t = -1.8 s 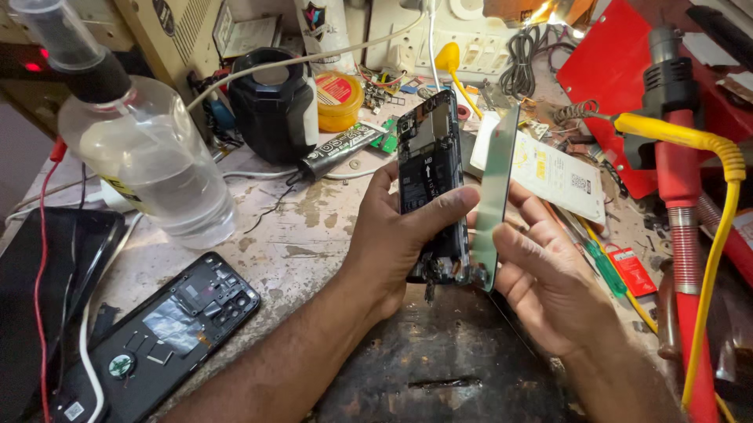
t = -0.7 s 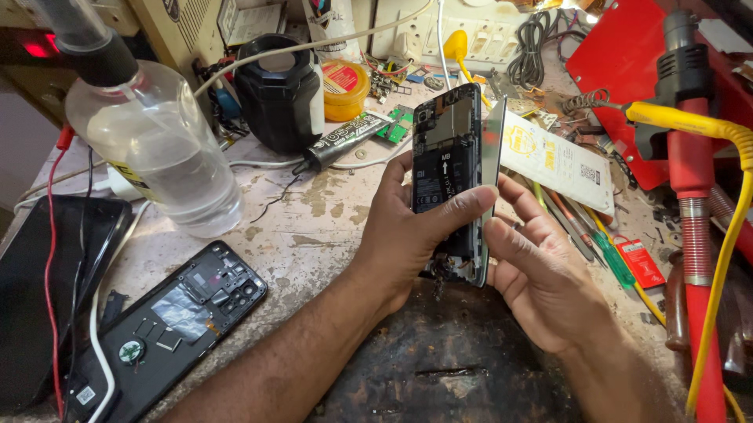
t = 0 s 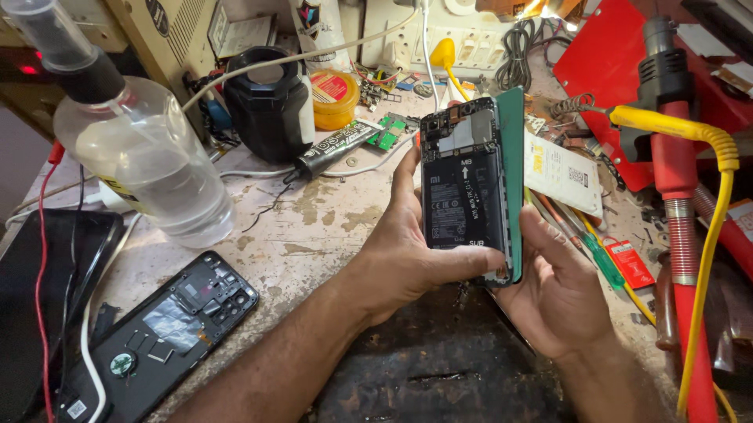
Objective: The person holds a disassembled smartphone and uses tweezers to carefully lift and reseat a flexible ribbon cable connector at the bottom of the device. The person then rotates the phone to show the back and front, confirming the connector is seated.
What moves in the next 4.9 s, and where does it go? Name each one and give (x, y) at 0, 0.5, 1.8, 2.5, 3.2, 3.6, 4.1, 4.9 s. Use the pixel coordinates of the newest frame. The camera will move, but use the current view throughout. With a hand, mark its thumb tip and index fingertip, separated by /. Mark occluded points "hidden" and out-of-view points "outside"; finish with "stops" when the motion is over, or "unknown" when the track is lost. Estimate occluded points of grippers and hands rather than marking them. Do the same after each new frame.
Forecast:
opened smartphone with exposed battery: (464, 192) (461, 191) (394, 189) (394, 188) (404, 198) (405, 200) (407, 202) (411, 188)
left hand: (496, 262)/(423, 140) (483, 236)/(405, 128) (292, 149)/(418, 130) (288, 153)/(427, 121) (310, 158)/(447, 139) (299, 151)/(445, 144) (300, 144)/(449, 146) (333, 145)/(451, 143)
right hand: (534, 212)/(489, 194) (529, 203)/(476, 193) (484, 260)/(460, 215) (482, 253)/(469, 229) (490, 268)/(490, 255) (487, 279)/(489, 258) (503, 281)/(487, 255) (489, 276)/(490, 253)

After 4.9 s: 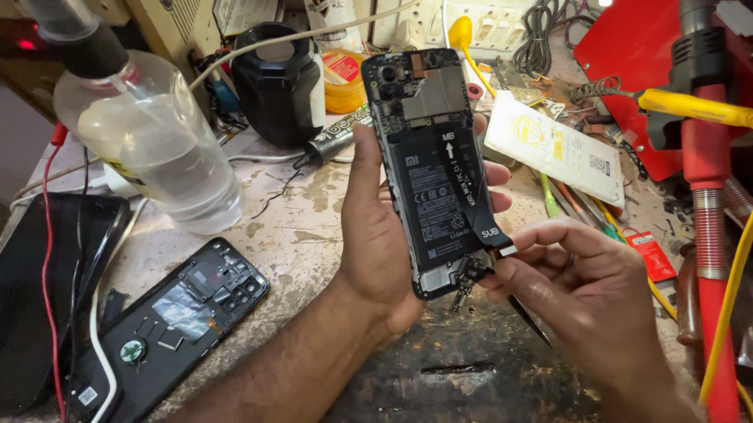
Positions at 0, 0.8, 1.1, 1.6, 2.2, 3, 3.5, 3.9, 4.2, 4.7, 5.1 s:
opened smartphone with exposed battery: (432, 175) (435, 180) (440, 175) (422, 173) (427, 175) (439, 174) (450, 177) (447, 176) (409, 159) (413, 154) (407, 144)
left hand: (353, 128)/(478, 128) (371, 137)/(478, 135) (372, 140)/(481, 132) (354, 142)/(467, 127) (359, 140)/(468, 127) (373, 140)/(476, 140) (379, 137)/(484, 153) (377, 139)/(481, 152) (328, 133)/(453, 119) (328, 141)/(471, 113) (309, 153)/(471, 107)
right hand: (511, 269)/(512, 246) (511, 283)/(507, 250) (508, 266)/(508, 240) (503, 254)/(510, 228) (523, 270)/(510, 244) (495, 264)/(503, 243) (520, 276)/(509, 259) (516, 278)/(505, 255) (514, 258)/(504, 215) (523, 240)/(522, 220) (522, 233)/(516, 207)

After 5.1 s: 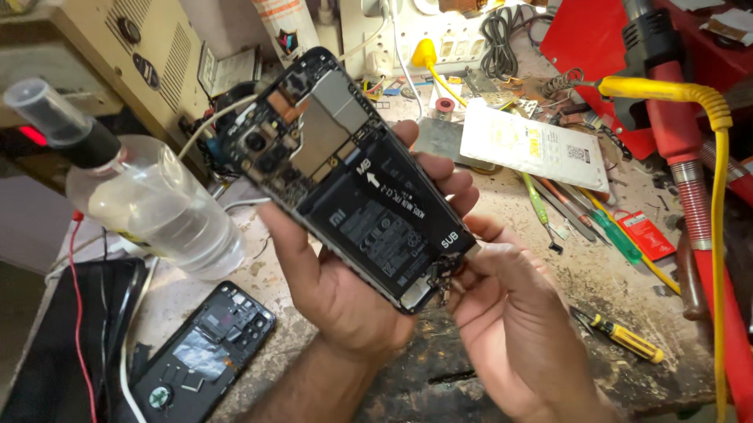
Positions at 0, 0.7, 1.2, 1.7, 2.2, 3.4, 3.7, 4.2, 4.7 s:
opened smartphone with exposed battery: (352, 188) (343, 193) (366, 203) (383, 216) (392, 223) (405, 236) stops
left hand: (254, 217)/(399, 147) (244, 210)/(383, 129) (263, 189)/(397, 139) (283, 182)/(411, 175) (286, 184)/(429, 197) (312, 178)/(450, 221) (312, 180)/(446, 212) (310, 180)/(432, 216) (307, 180)/(438, 218)
right hand: (480, 249)/(473, 224) (468, 259)/(475, 239) (475, 275)/(480, 244) (473, 292)/(480, 254) (470, 304)/(474, 265) (476, 338)/(479, 295) (482, 347)/(482, 285) (477, 340)/(489, 289) (479, 326)/(480, 294)

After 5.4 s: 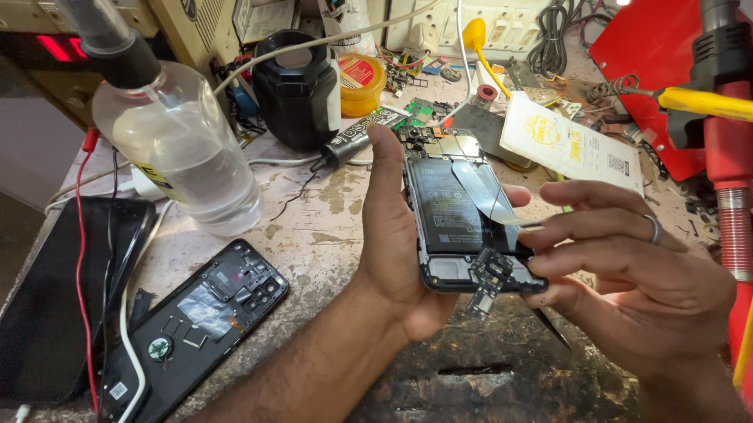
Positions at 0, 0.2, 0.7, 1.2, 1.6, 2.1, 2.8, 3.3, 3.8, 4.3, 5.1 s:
opened smartphone with exposed battery: (464, 203) (466, 203) (463, 205) (459, 204) (457, 203) (456, 203) (449, 201) (452, 202) (459, 201) (448, 202) (447, 202)
left hand: (364, 130)/(494, 176) (363, 136)/(496, 180) (360, 134)/(500, 189) (357, 141)/(494, 186) (354, 137)/(494, 187) (351, 139)/(484, 181) (348, 143)/(476, 176) (350, 141)/(486, 186) (358, 143)/(483, 181) (349, 148)/(471, 181) (345, 148)/(472, 187)
right hand: (530, 296)/(541, 262) (534, 295)/(544, 260) (535, 294)/(540, 263) (526, 290)/(538, 257) (528, 291)/(538, 257) (529, 293)/(540, 256) (522, 277)/(531, 254) (522, 280)/(537, 257) (529, 288)/(543, 260) (523, 277)/(537, 254) (527, 273)/(540, 244)

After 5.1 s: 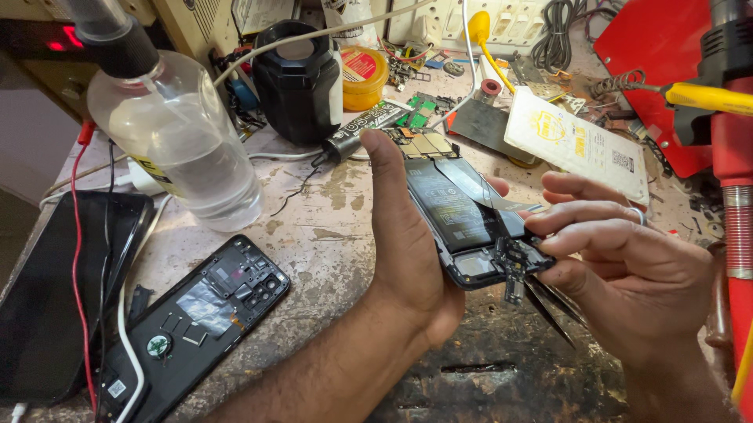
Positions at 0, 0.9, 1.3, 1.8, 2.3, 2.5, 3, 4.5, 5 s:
opened smartphone with exposed battery: (459, 200) (464, 198) (475, 198) (484, 205) stops
left hand: (354, 142)/(483, 184) (363, 142)/(488, 173) (380, 128)/(505, 174) (406, 120)/(523, 180) (404, 130)/(523, 201) (413, 129)/(522, 207) (426, 137)/(517, 194) (448, 139)/(493, 161) (451, 147)/(504, 175)
right hand: (541, 274)/(553, 244) (539, 291)/(550, 253) (568, 289)/(561, 258) (553, 302)/(549, 282) (544, 295)/(545, 274) (546, 301)/(541, 273) (544, 302)/(554, 285) (534, 307)/(544, 282) (542, 306)/(544, 282)

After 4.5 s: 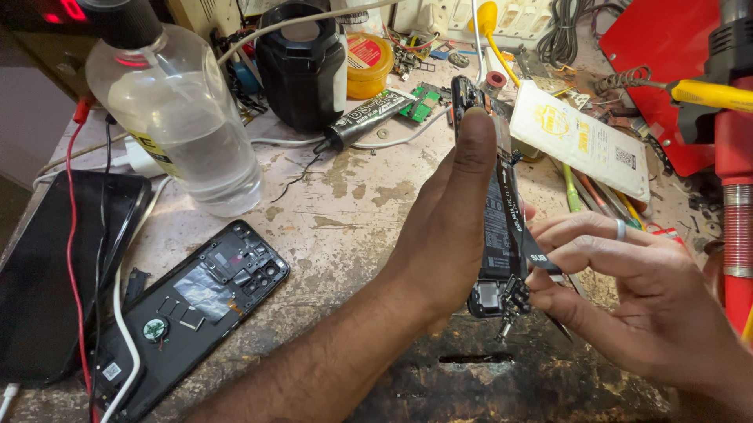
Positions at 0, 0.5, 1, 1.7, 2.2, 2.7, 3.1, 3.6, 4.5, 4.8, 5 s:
opened smartphone with exposed battery: (492, 200) (492, 197) (514, 189) (496, 188) (496, 185) (483, 186) (481, 186) (472, 192) (496, 205) stops
left hand: (465, 122)/(503, 151) (465, 133)/(514, 165) (470, 136)/(547, 170) (450, 127)/(529, 146) (446, 126)/(541, 144) (430, 123)/(522, 152) (420, 123)/(515, 156) (409, 129)/(503, 166) (429, 125)/(536, 182) (436, 124)/(531, 173) (430, 128)/(532, 175)
right hand: (539, 299)/(551, 274) (547, 299)/(550, 275) (564, 285)/(555, 227) (558, 289)/(575, 274) (557, 283)/(585, 275) (557, 283)/(554, 266) (549, 286)/(556, 255) (545, 283)/(556, 248) (554, 320)/(567, 280) (556, 328)/(570, 278) (560, 330)/(571, 276)

